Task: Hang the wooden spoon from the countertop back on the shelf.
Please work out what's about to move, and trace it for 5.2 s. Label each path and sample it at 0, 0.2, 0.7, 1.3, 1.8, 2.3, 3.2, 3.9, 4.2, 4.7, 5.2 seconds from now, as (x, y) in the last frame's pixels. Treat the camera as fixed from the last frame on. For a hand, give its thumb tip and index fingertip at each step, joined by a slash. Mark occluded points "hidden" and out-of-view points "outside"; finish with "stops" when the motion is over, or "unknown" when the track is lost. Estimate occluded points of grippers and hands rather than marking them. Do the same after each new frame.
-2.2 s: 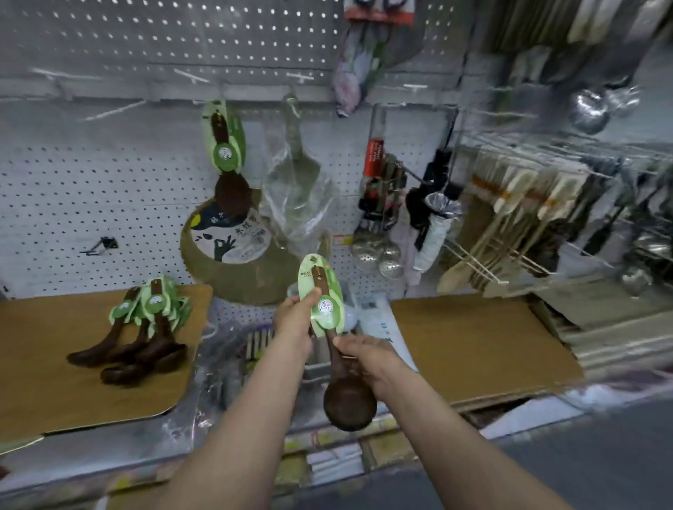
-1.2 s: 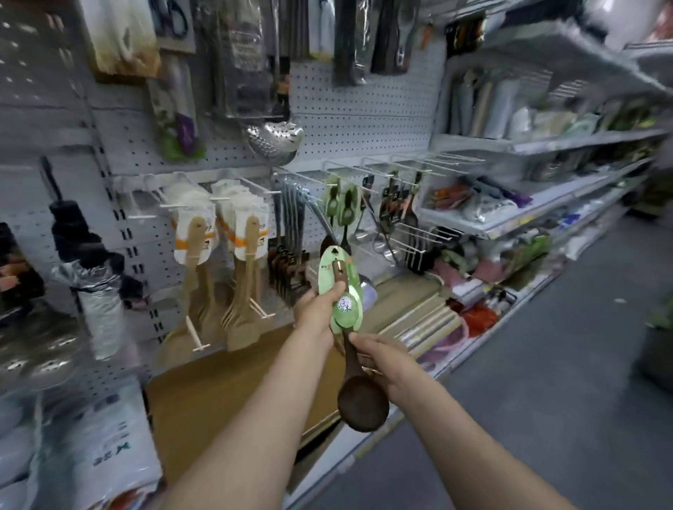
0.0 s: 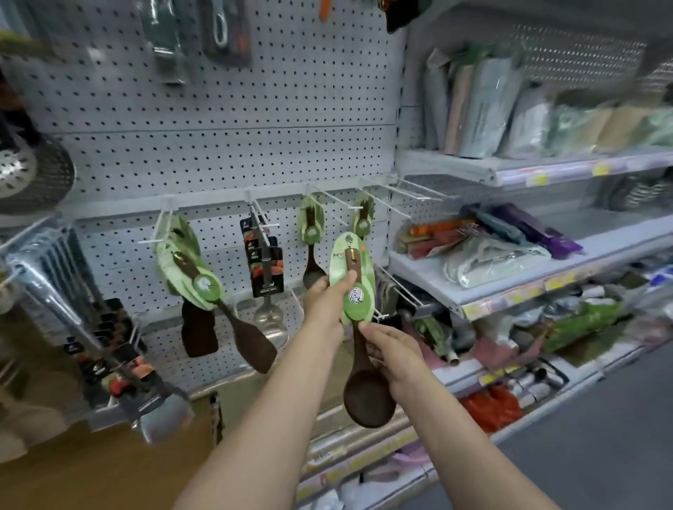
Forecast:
dark wooden spoon with green card: (359, 330) (362, 304) (352, 294) (341, 274) (335, 261) (335, 261) hidden hidden hidden hidden hidden
left hand: (358, 277)/(352, 278) (358, 259)/(353, 259) (349, 261)/(344, 260) (336, 245)/(332, 244) (310, 290)/(303, 299) (75, 444)/(72, 450) unknown
right hand: (356, 325)/(358, 325) (358, 302)/(359, 303) (350, 299)/(348, 298) (338, 279)/(338, 283) (330, 290)/(331, 297) (140, 399)/(150, 405) unknown

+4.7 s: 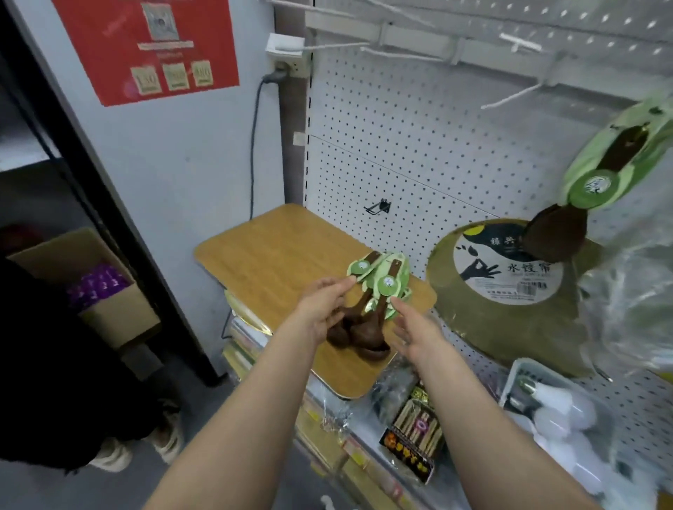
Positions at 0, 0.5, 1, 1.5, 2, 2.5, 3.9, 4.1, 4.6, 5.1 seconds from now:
dark wooden spoon with green card: (381, 303) (381, 304) (382, 311) (387, 307) (392, 310) (534, 464) hidden hidden hidden hidden
left hand: (357, 279)/(347, 283) (376, 264)/(367, 266) (386, 272)/(374, 277) (395, 261)/(388, 269) (404, 264)/(400, 266) (569, 408)/(565, 400) unknown
right hand: (385, 298)/(393, 307) (382, 296)/(382, 308) (375, 300)/(380, 308) (379, 295)/(389, 300) (385, 306)/(389, 308) (524, 470)/(521, 473) unknown

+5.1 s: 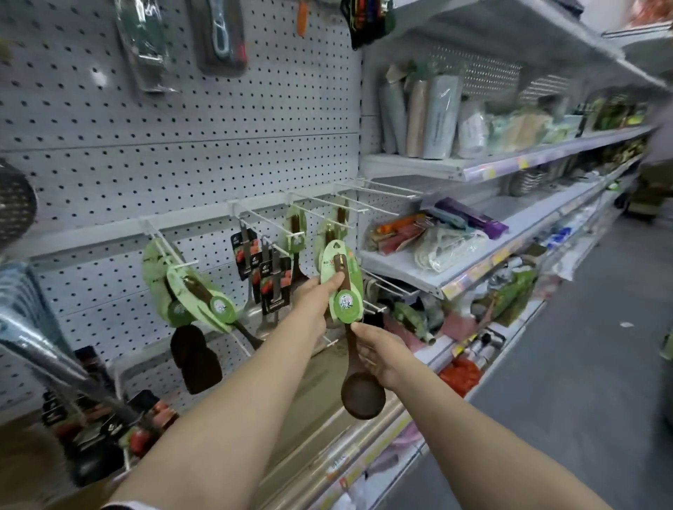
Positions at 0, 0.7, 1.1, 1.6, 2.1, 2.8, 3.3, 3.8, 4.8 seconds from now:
dark wooden spoon with green card: (349, 329) (388, 299) (392, 295) (383, 288) (364, 282) (338, 268) (329, 265) (325, 262) (342, 261)
left hand: (345, 279)/(342, 280) (366, 259)/(361, 260) (369, 255)/(357, 259) (359, 256)/(354, 255) (346, 254)/(341, 252) (325, 242)/(320, 241) (319, 241)/(315, 238) (320, 249)/(305, 253) (309, 357)/(296, 364)
right hand: (350, 328)/(350, 330) (381, 298)/(377, 298) (383, 293)/(377, 294) (371, 291)/(369, 292) (355, 288)/(352, 288) (331, 275)/(330, 276) (321, 271)/(322, 273) (331, 271)/(329, 277) (327, 334)/(318, 345)

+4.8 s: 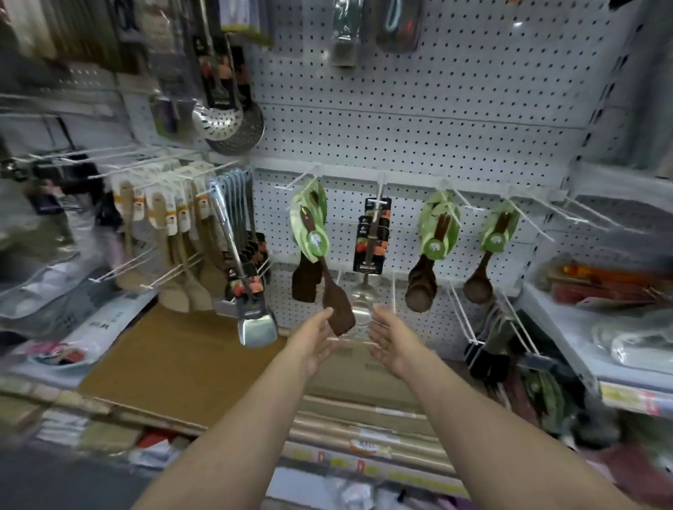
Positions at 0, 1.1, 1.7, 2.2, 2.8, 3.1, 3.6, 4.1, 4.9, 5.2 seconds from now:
left hand: (336, 309)/(332, 312) outside outside outside outside outside outside outside outside outside
right hand: (369, 307)/(366, 316) outside outside outside outside outside outside outside outside outside

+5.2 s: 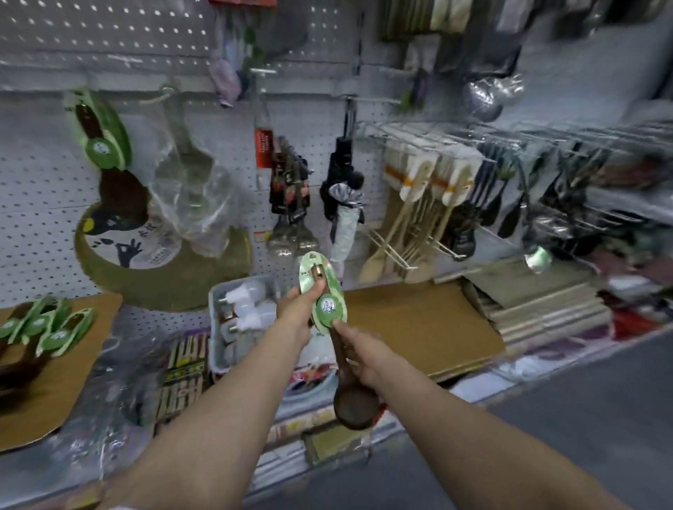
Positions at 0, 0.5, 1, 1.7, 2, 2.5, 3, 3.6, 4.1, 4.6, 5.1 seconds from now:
dark wooden spoon with green card: (336, 339) (495, 333) (602, 273) (659, 223) (662, 201) (638, 201) (621, 200) (599, 193) (599, 186) stops
left hand: (326, 284)/(322, 286) (504, 281)/(497, 282) (615, 229)/(605, 229) (672, 186)/(660, 188) outside/(668, 167) (652, 168)/(643, 169) (642, 168)/(635, 168) (623, 164)/(617, 163) (622, 166)/(593, 173) (623, 197)/(612, 202) (582, 205)/(566, 215)
right hand: (329, 323)/(331, 336) (501, 316)/(495, 324) (611, 258)/(607, 264) (667, 212)/(661, 214) (668, 192)/(663, 194) (647, 192)/(643, 194) (631, 192)/(624, 194) (610, 186)/(598, 191) (621, 183)/(600, 196) (626, 195)/(606, 207) (600, 199)/(581, 208)

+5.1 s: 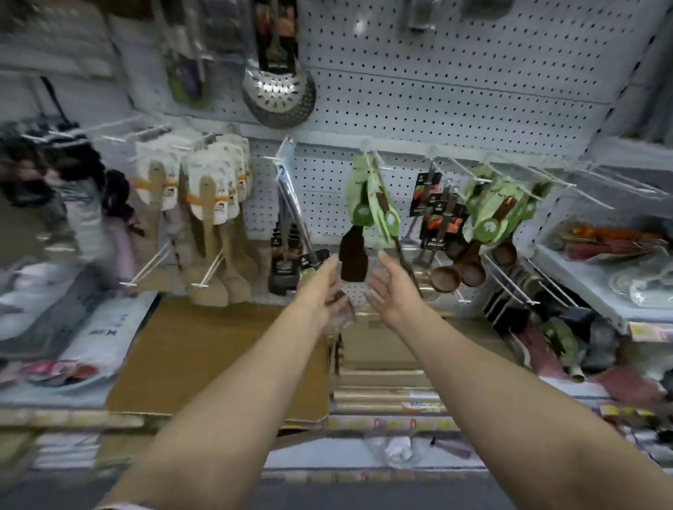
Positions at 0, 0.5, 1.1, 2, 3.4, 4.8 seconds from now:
left hand: (340, 257)/(341, 266) outside outside outside outside outside
right hand: (375, 254)/(373, 262) outside/(5, 321) outside outside outside outside

